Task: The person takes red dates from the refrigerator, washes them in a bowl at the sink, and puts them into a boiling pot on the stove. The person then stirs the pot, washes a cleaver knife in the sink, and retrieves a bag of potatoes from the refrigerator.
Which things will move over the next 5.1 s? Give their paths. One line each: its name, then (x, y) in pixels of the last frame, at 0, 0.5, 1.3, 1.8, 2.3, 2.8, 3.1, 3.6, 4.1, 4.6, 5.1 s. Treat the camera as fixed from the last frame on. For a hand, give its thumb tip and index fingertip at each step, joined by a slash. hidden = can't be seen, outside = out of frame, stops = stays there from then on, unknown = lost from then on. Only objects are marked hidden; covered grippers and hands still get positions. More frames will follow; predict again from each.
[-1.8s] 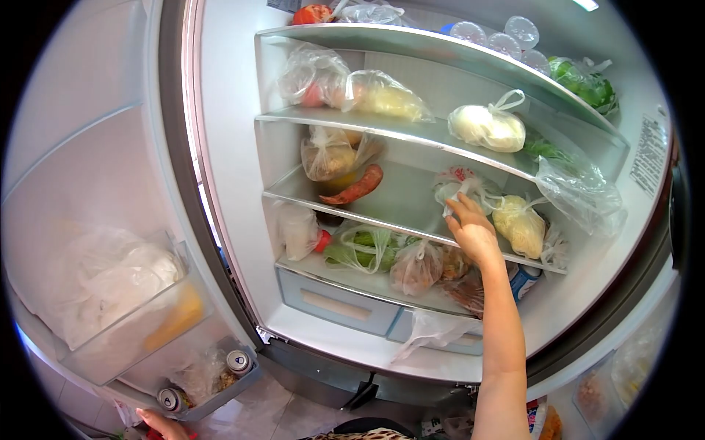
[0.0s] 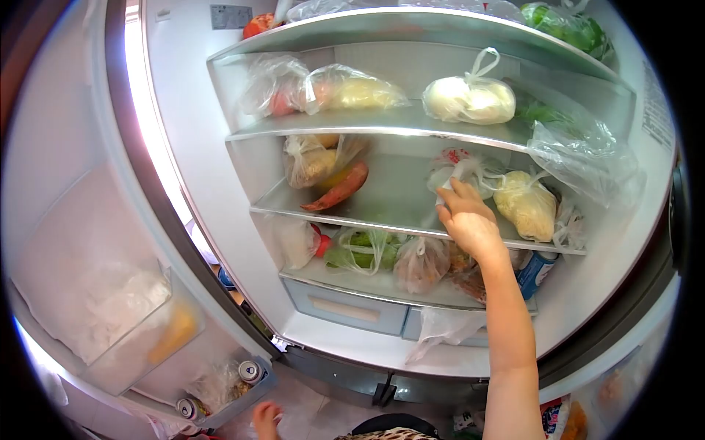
long curved reddish sweet potato: (340, 191) (340, 191) (340, 191) (340, 191) (340, 191) (346, 198) (423, 173) (443, 202) (441, 196) (452, 193) (449, 194)
left hand: (272, 407)/(271, 400) (313, 195)/(326, 171) (298, 160)/(300, 157) (282, 171)/(288, 169) (255, 173)/(258, 172) (259, 171)/(264, 170) (270, 174)/(272, 171) (276, 175)/(278, 173) (277, 177)/(278, 174) (270, 182)/(273, 178) (272, 183)/(274, 179)
right hand: (443, 210)/(443, 191) (446, 210)/(448, 187) (441, 214)/(440, 193) (442, 202)/(440, 179) (353, 156)/(354, 143) (364, 189)/(348, 186) (426, 191)/(416, 172) (460, 193)/(450, 181) (451, 205)/(437, 180) (469, 205)/(458, 182) (415, 190)/(408, 173)

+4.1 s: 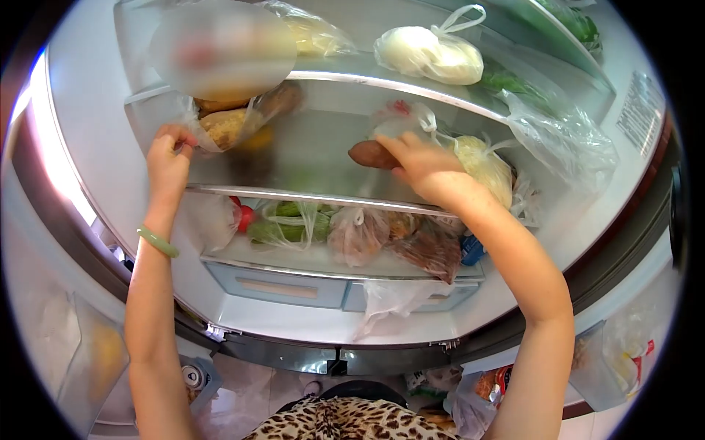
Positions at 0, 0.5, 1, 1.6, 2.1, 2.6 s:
long curved reddish sweet potato: (391, 161) (408, 159) stops
clear plastic bag of potatoes: (229, 120) (230, 121) (223, 117) (219, 119) (226, 124) (246, 145)
left hand: (187, 144)/(188, 140) (180, 150)/(183, 145) (181, 152)/(184, 147) (178, 149)/(179, 142) (187, 156)/(190, 153) (231, 208)/(233, 201)
right hand: (401, 172)/(385, 141) (425, 173)/(413, 145) (365, 155)/(355, 133) (254, 100)/(266, 97) (282, 111)/(279, 115) (332, 132)/(326, 103)

